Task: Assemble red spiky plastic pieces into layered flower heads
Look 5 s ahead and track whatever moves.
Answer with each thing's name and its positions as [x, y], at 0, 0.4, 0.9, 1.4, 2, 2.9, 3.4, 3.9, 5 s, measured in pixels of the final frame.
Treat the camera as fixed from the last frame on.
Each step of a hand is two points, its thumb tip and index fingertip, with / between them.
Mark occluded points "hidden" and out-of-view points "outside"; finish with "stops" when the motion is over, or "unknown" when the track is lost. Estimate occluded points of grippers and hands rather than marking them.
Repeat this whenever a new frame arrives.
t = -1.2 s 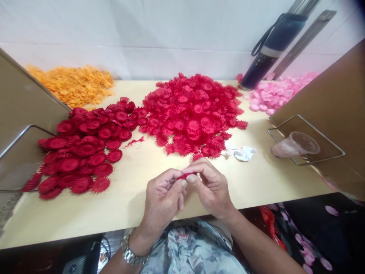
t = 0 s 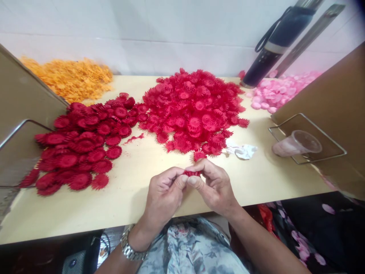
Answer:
stack of red spiky flower pieces: [192, 174] [190, 170] [190, 174] [193, 170] [190, 177] [188, 176] [181, 183] [185, 180] [177, 166]
left hand: [190, 175]/[192, 180] [194, 176]/[196, 181] [189, 168]/[181, 188] [190, 171]/[194, 177] [188, 175]/[185, 188] [181, 169]/[187, 188] [185, 177]/[184, 184] [182, 170]/[182, 189] [140, 140]/[150, 117]
right hand: [188, 178]/[187, 176] [194, 166]/[193, 168] [193, 179]/[186, 172] [199, 174]/[207, 188] [192, 178]/[197, 189] [186, 182]/[201, 188] [187, 190]/[192, 192] [185, 181]/[191, 185] [185, 156]/[165, 126]

